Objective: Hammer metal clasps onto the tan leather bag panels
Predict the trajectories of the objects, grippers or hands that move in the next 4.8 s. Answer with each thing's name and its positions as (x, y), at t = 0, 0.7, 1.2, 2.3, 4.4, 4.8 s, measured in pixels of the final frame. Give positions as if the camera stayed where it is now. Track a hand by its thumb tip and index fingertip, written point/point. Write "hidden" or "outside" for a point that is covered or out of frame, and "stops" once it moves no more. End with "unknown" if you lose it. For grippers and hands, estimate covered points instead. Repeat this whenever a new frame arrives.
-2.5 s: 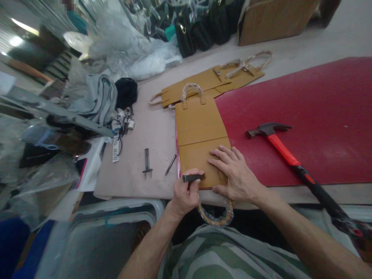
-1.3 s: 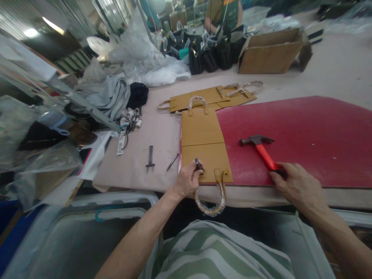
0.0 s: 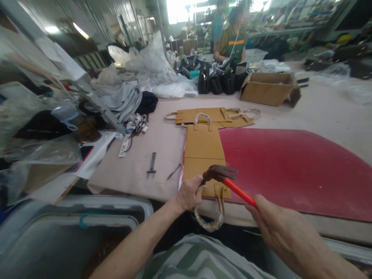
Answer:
claw hammer with red and black handle: (244, 197) (231, 171) (227, 171) (227, 172) hidden (233, 173)
flat dark metal punch: (204, 180) (202, 182) (199, 177) (203, 177) (210, 177) (209, 177)
right hand: (261, 205)/(269, 216) (226, 181)/(233, 184) (222, 182)/(227, 183) (220, 184)/(227, 184) unknown

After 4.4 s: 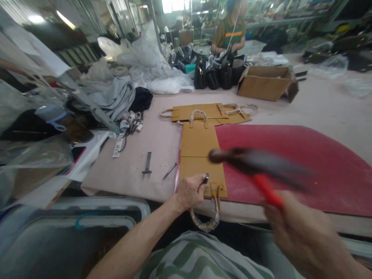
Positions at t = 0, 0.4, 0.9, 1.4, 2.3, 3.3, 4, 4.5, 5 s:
claw hammer with red and black handle: hidden (228, 174) (220, 173) (219, 172) (220, 172) (220, 172) (222, 171) (240, 193) (282, 179)
flat dark metal punch: (206, 178) (204, 178) (186, 166) (160, 156) (159, 161) stops
thin round metal punch: (170, 170) (170, 170) (170, 170) (170, 170) (192, 175) (202, 184) (203, 177) stops
left hand: (205, 185)/(207, 184) (206, 184)/(208, 181) (190, 166)/(189, 167) (161, 161)/(161, 159) (195, 171)/(189, 170) (202, 184)/(205, 185) (202, 181)/(204, 183) (203, 183)/(205, 185) (203, 183)/(204, 186)

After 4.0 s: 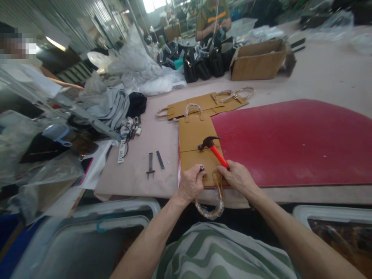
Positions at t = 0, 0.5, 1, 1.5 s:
claw hammer with red and black handle: (221, 160) (236, 176) (273, 155) (253, 160)
right hand: (220, 167)/(225, 172) (248, 179)/(261, 190) (256, 179)/(267, 192) (255, 165)/(261, 175)

